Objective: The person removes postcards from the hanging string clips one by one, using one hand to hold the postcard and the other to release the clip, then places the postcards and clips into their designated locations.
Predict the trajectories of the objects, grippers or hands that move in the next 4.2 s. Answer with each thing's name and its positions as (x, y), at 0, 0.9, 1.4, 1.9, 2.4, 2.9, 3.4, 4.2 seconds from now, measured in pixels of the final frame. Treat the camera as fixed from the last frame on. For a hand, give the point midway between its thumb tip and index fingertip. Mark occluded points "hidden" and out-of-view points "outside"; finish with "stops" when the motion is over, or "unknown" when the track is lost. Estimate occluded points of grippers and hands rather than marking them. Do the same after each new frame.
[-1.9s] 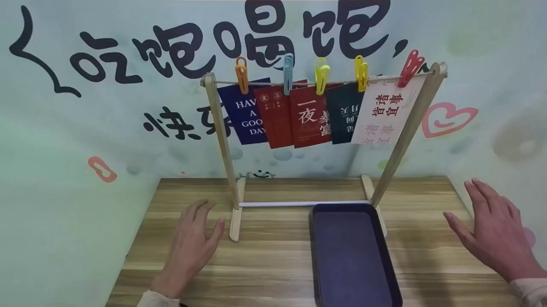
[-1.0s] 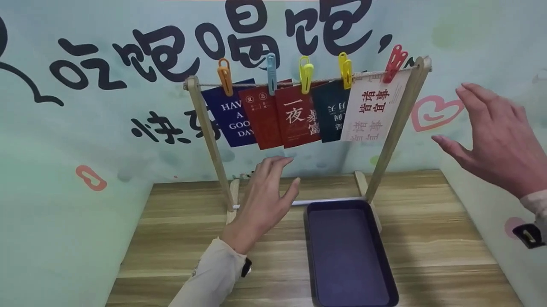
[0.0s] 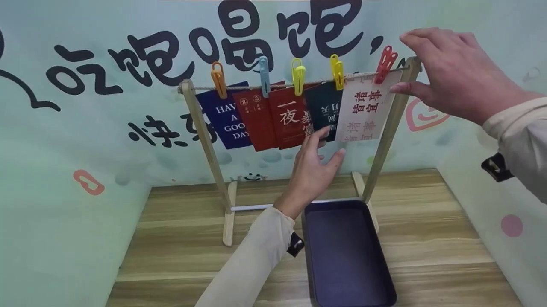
white postcard with red characters: (365, 107) (368, 110) (371, 113) (372, 117) (365, 123) (353, 132) (337, 149) (296, 184)
red clothespin: (385, 65) (385, 67) (383, 67) (386, 69) (383, 59) (385, 54) (383, 74) (363, 134)
left hand: (335, 132) (343, 128) (348, 131) (349, 135) (342, 139) (332, 147) (317, 165) (279, 198)
right hand: (398, 59) (390, 55) (387, 46) (391, 45) (391, 35) (397, 32) (395, 61) (370, 127)

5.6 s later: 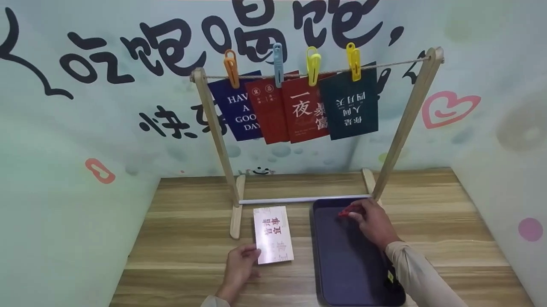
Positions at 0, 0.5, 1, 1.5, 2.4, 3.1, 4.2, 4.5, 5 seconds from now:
white postcard with red characters: (273, 235) (274, 240) (273, 240) (276, 241) (290, 263) stops
left hand: (258, 243) (260, 247) (257, 247) (258, 245) (255, 247) (262, 235) (302, 172) (313, 161) (318, 144)
right hand: (349, 204) (347, 208) (350, 215) (353, 219) (355, 220) (358, 205) (368, 150) (367, 134) (358, 97)

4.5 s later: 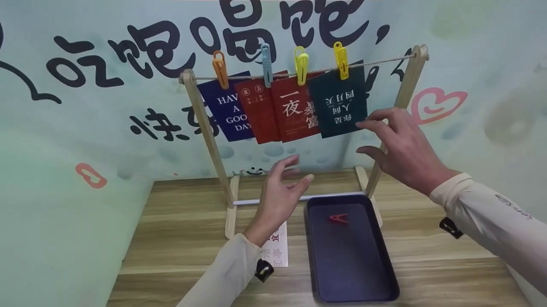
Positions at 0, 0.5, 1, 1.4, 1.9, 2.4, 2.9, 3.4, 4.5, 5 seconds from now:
dark green postcard: (340, 101) (340, 101) (340, 101) (340, 101) (338, 105) (338, 110) (341, 110) (335, 118) (322, 160) (311, 181)
golden yellow clothespin: (341, 61) (341, 61) (341, 61) (341, 61) (344, 63) (344, 66) (347, 60) (351, 50) (343, 109) (342, 143)
left hand: (305, 160) (309, 142) (314, 129) (320, 119) (326, 121) (326, 127) (328, 127) (324, 136) (308, 171) (296, 192)
right hand: (357, 132) (346, 95) (329, 59) (328, 50) (334, 50) (341, 53) (344, 52) (355, 38) (345, 106) (344, 142)

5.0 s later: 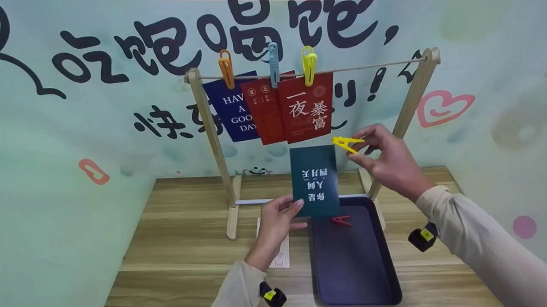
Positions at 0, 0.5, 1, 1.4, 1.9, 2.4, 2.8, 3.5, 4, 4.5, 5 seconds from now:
dark green postcard: (315, 181) (292, 207) (283, 223) (274, 239) (270, 247) stops
golden yellow clothespin: (347, 144) (339, 178) (340, 196) (342, 210) (340, 225) (343, 228) stops
left hand: (300, 193) (279, 217) (268, 232) (261, 247) (258, 252) (254, 251) (253, 253) (256, 255) (254, 255) (257, 235) (264, 217)
right hand: (349, 143) (345, 173) (344, 190) (346, 204) (344, 217) (348, 221) (347, 226) (347, 225) (348, 230) (342, 216) (343, 191)

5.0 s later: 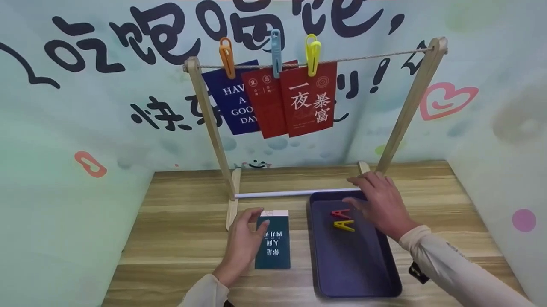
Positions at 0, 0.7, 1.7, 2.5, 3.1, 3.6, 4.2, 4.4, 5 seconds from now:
red postcard with large white characters: (309, 100) (309, 100) (309, 100) (311, 100) (314, 106) (312, 108) (311, 115) (309, 120) (310, 145)
lemon yellow clothespin: (312, 55) (312, 55) (312, 55) (312, 56) (317, 58) (320, 58) (313, 49) (317, 56) (334, 85)
left hand: (264, 211) (283, 171) (291, 123) (291, 116) (297, 122) (298, 124) (299, 132) (296, 136) (296, 158)
right hand: (344, 185) (344, 136) (326, 59) (308, 33) (313, 37) (320, 36) (319, 28) (323, 36) (341, 72)

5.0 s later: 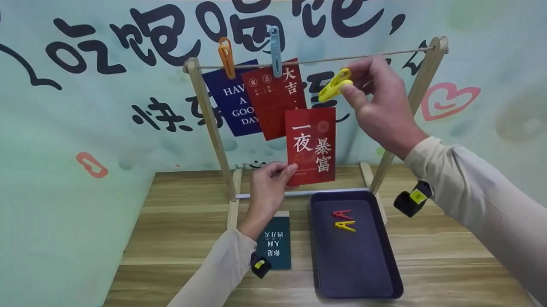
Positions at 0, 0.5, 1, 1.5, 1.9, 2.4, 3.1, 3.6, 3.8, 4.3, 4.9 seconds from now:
red postcard with large white characters: (310, 146) (306, 163) (300, 182) (292, 200) (280, 212) (275, 229) (273, 242) (271, 246) stops
lemon yellow clothespin: (335, 85) (337, 115) (337, 150) (336, 171) (338, 188) (341, 212) (342, 233) (344, 236) stops
left hand: (296, 159) (291, 175) (286, 191) (278, 209) (267, 221) (261, 235) (262, 248) (257, 253) (257, 252) (256, 251) (253, 246)
right hand: (341, 72) (340, 109) (343, 146) (338, 169) (342, 184) (343, 207) (342, 226) (349, 230) stops

